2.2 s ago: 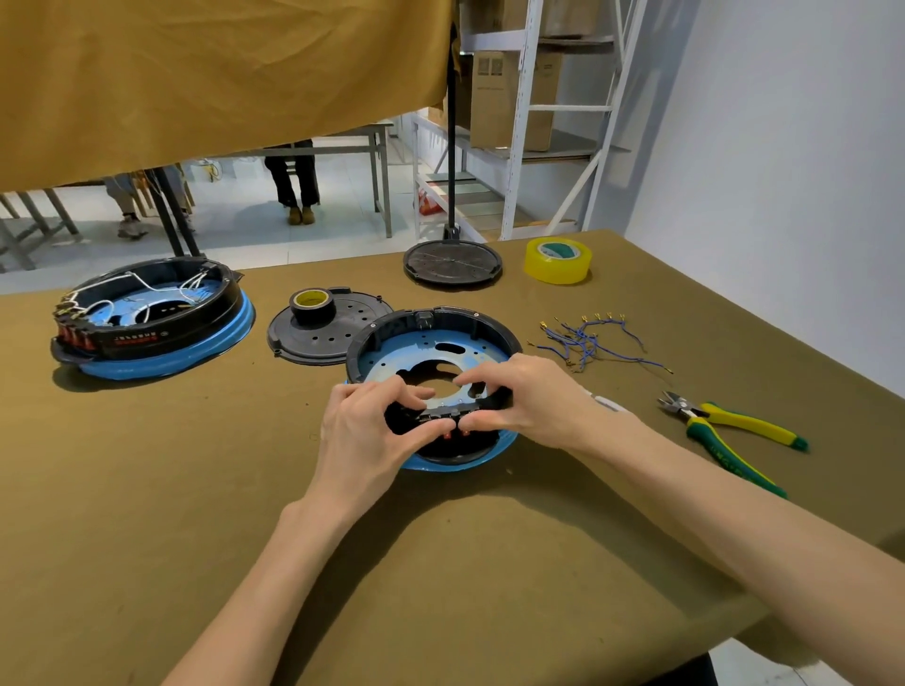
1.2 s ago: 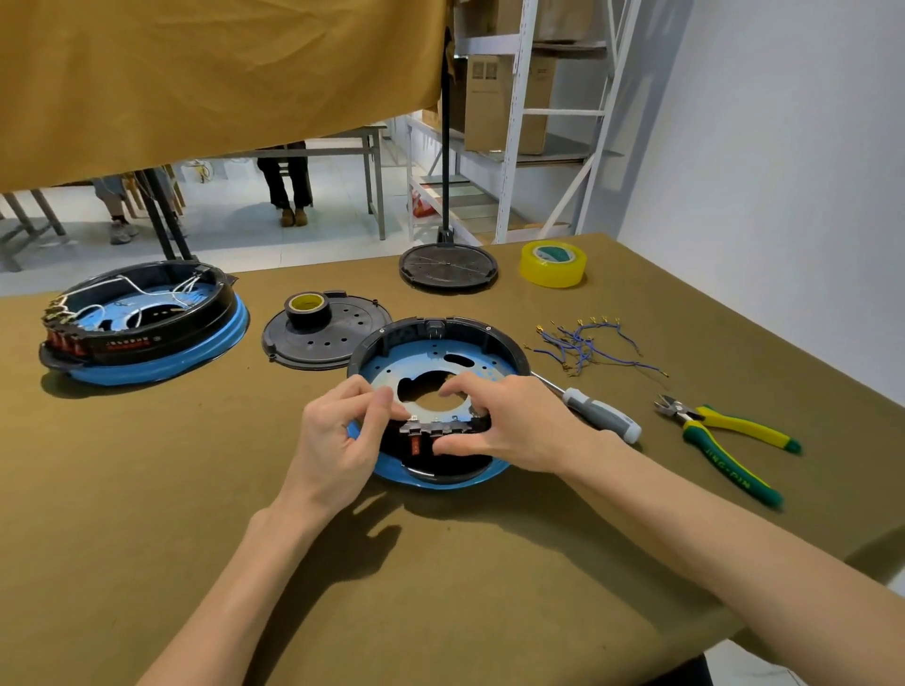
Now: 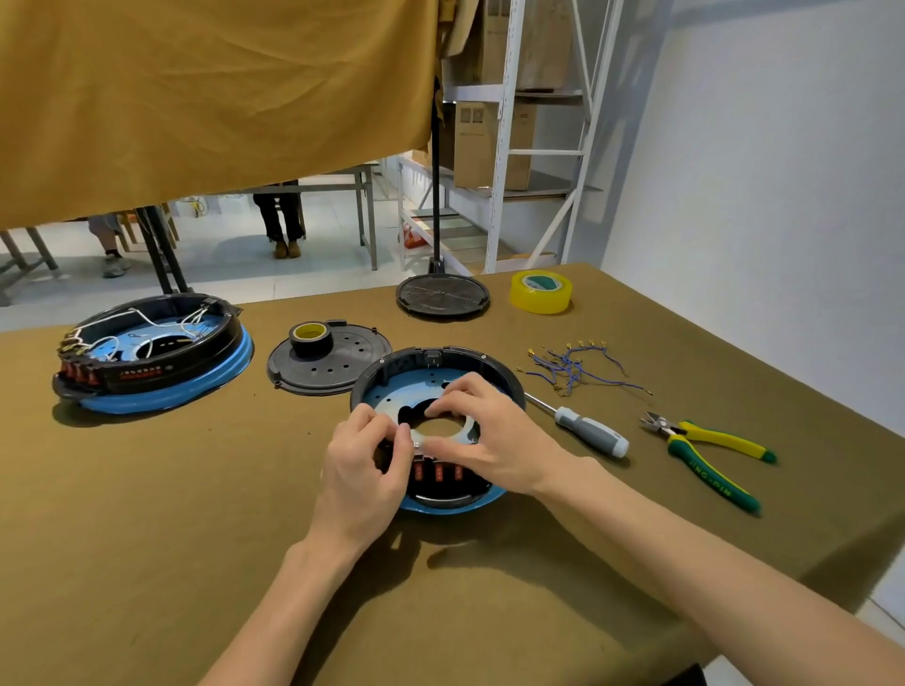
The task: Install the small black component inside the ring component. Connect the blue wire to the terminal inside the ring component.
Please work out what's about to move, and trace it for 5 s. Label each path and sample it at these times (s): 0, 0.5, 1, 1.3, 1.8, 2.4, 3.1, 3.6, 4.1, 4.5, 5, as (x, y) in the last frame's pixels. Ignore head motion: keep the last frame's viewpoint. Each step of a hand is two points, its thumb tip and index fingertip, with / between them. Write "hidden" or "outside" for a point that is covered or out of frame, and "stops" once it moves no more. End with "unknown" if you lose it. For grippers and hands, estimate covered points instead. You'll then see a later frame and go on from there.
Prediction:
black and blue ring housing: (436, 421) (443, 427) (443, 428) (442, 428) (443, 428) (439, 430) (445, 495) (452, 499) stops
small black terminal block: (428, 455) (443, 458) (443, 458) (443, 458) (443, 458) (443, 458) (363, 487) stops
blue wire with brass terminals: (591, 349) (591, 349) (579, 354) (564, 338) (546, 331) (522, 298) (450, 456) (421, 481) (398, 483) (394, 461) (373, 405)
left hand: (405, 425)/(405, 447) (389, 426)/(367, 383) (384, 423)/(368, 385) (386, 421)/(369, 384) (389, 419)/(369, 383) (368, 418)/(353, 384) (393, 437)/(389, 388) (368, 425)/(376, 411) (367, 430)/(374, 416) stops
right hand: (421, 434)/(429, 418) (557, 385)/(562, 383) (566, 386)/(567, 370) (571, 349)/(562, 339) (551, 335)/(544, 337) (553, 314)/(539, 313) (469, 460)/(470, 471) (435, 421)/(460, 425) (448, 421)/(455, 421) (468, 369)/(465, 377) (471, 335)/(451, 332)

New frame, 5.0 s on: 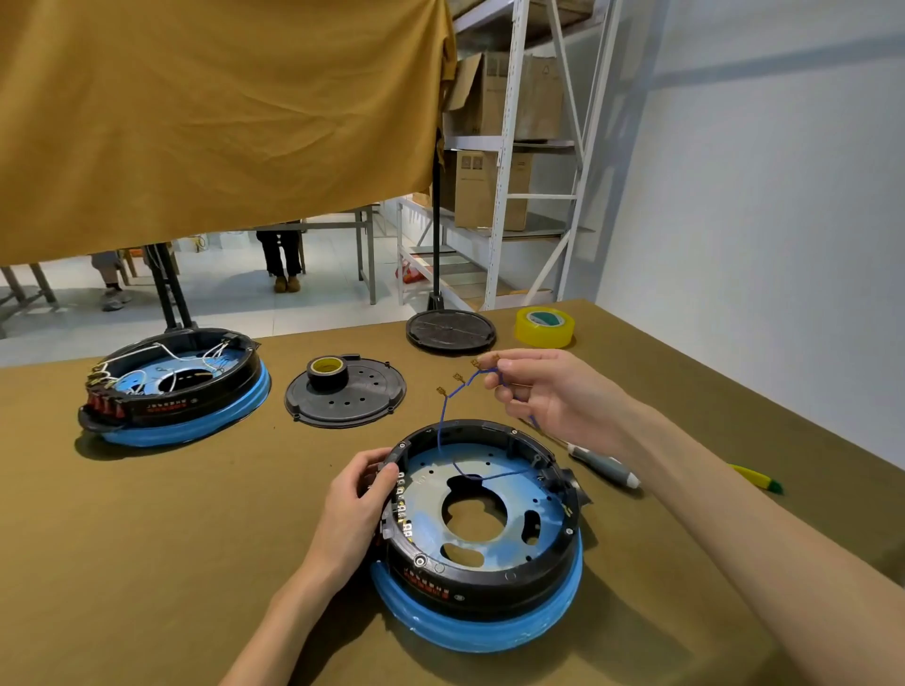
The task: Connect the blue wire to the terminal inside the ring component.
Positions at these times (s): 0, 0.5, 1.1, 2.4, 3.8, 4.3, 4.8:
blue wire with brass terminals: (440, 433) (467, 427) (441, 487) (432, 476) (430, 468) (437, 479) (422, 450)
left hand: (392, 462)/(400, 450) (389, 447)/(391, 435) (424, 460)/(430, 468) (416, 460)/(420, 465) (399, 449)/(402, 450) (415, 456)/(418, 461) (412, 455)/(418, 462)
right hand: (496, 369)/(477, 366) (488, 364)/(469, 372) (434, 402)/(437, 397) (500, 463)/(495, 473) (543, 442)/(537, 447) (533, 447)/(531, 426) (424, 471)/(424, 450)

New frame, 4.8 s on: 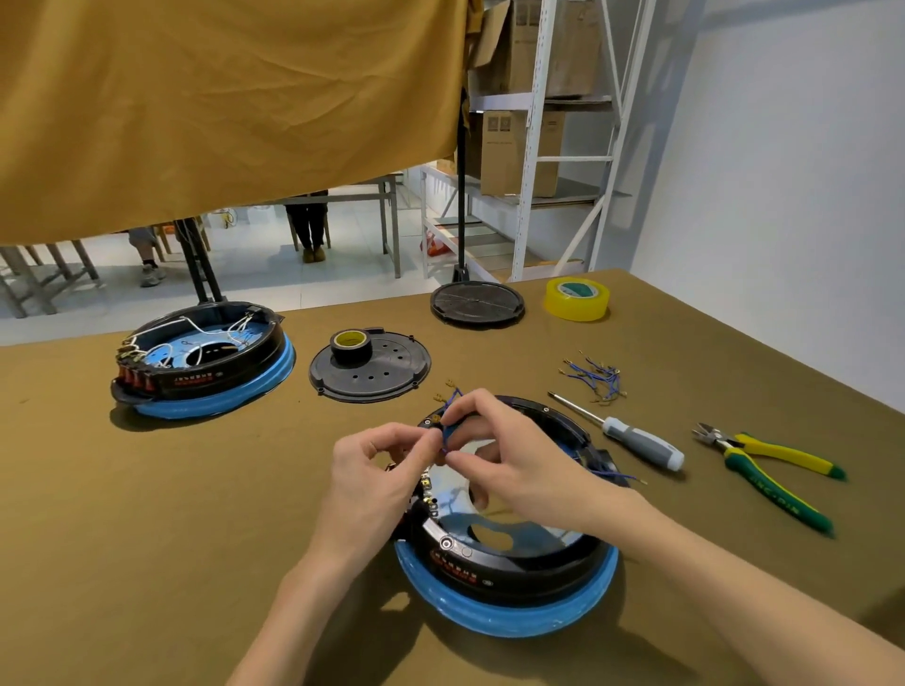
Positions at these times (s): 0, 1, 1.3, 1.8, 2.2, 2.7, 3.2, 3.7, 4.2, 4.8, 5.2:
black and blue ring housing: (506, 521) (508, 513) (507, 513) (511, 513) (515, 514) (515, 513) (518, 515) (521, 515) stops
blue wire with brass terminals: (448, 430) (463, 470) (585, 456) (576, 468) (572, 474) (572, 475) (575, 478) (578, 478) (585, 478) (480, 527) (484, 533)
left hand: (437, 435)/(444, 442) (418, 441)/(423, 424) (421, 441)/(426, 423) (420, 442)/(427, 423) (421, 440)/(428, 424) (389, 437)/(406, 419) (390, 440)/(411, 424) (397, 442)/(419, 426) (398, 443)/(422, 428) stops
right hand: (450, 451)/(450, 430) (453, 499)/(446, 501) (448, 482)/(444, 488) (440, 504)/(435, 506) (443, 500)/(438, 504) (445, 503)/(438, 510) (445, 508)/(438, 513) (445, 508)/(442, 517) (448, 513)/(447, 519) (450, 491)/(451, 496) (456, 490)/(453, 495)

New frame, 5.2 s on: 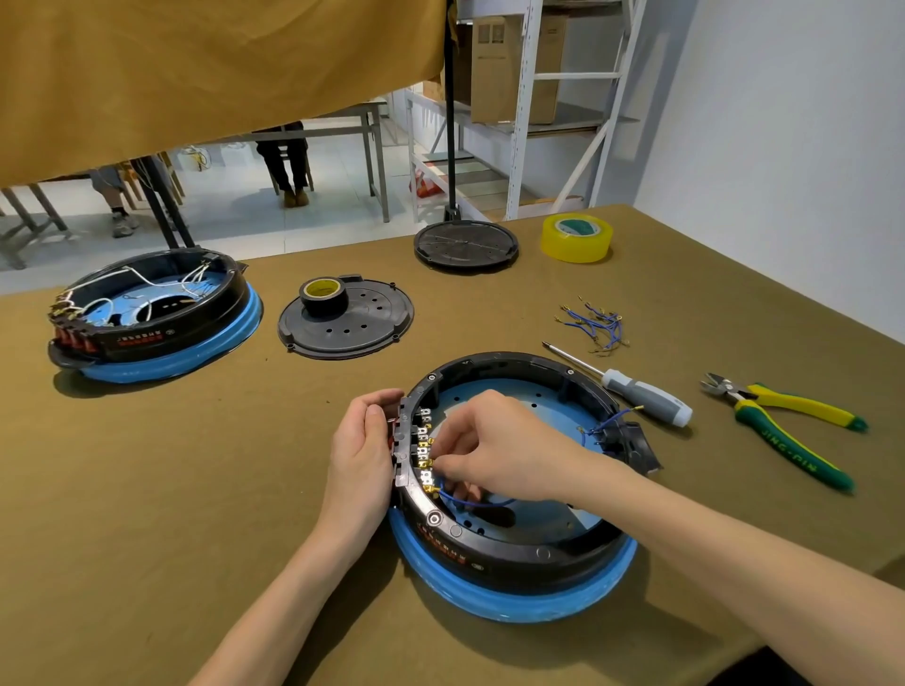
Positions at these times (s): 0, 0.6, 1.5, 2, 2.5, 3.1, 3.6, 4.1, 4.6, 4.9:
right hand: (438, 456)/(435, 462) (441, 457)/(436, 464) (435, 463)/(433, 474) (452, 415)/(452, 409) (435, 440)/(452, 439) (454, 441)/(455, 448) (448, 442)/(449, 447) (447, 429)/(445, 408) (437, 456)/(436, 473) (443, 440)/(442, 445)

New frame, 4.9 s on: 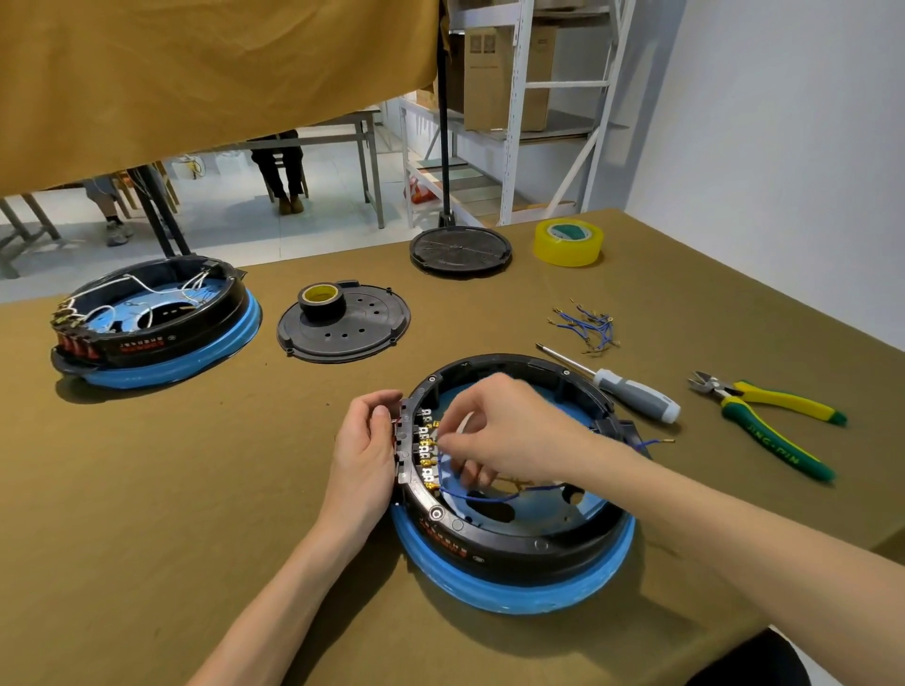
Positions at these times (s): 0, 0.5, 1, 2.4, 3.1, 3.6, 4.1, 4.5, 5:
black and blue ring housing: (513, 482) (528, 473) (563, 464) (575, 472) stops
blue wire with brass terminals: (467, 496) (539, 483) stops
green and yellow pliers: (756, 410) (756, 410) (757, 411) (575, 410) (565, 402) (554, 388) (536, 392) (530, 396) (524, 402)
left hand: (376, 404)/(399, 391) (394, 396)/(426, 399) (436, 390)/(465, 392) (475, 404)/(474, 377) (478, 401)/(483, 376) (473, 403)/(478, 377) (472, 406)/(478, 378) (471, 404)/(479, 378) (467, 403)/(468, 367)
right hand: (441, 438)/(439, 443) (680, 384)/(714, 372) (717, 386)/(740, 391) (554, 446)/(560, 425) (546, 433)/(561, 429) (544, 426)/(567, 406) (550, 416)/(529, 383) (540, 420)/(523, 388) (538, 422)/(510, 393)

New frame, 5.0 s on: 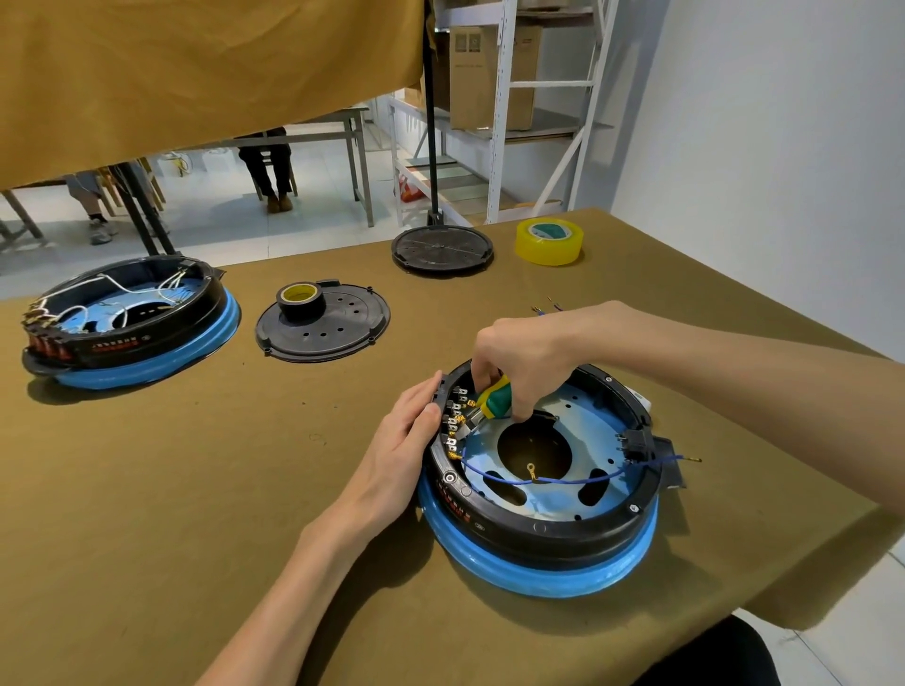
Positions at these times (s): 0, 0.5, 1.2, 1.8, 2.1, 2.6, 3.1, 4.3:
green and yellow pliers: (498, 400) (498, 398) (498, 388) (504, 388) (519, 390) (523, 403) stops
right hand: (508, 420)/(483, 392) (507, 417)/(482, 389) (518, 392)/(493, 373) (518, 399)/(520, 387) (521, 419)/(531, 400) (522, 432)/(534, 419) (517, 429)/(523, 417) (523, 423)/(526, 412)

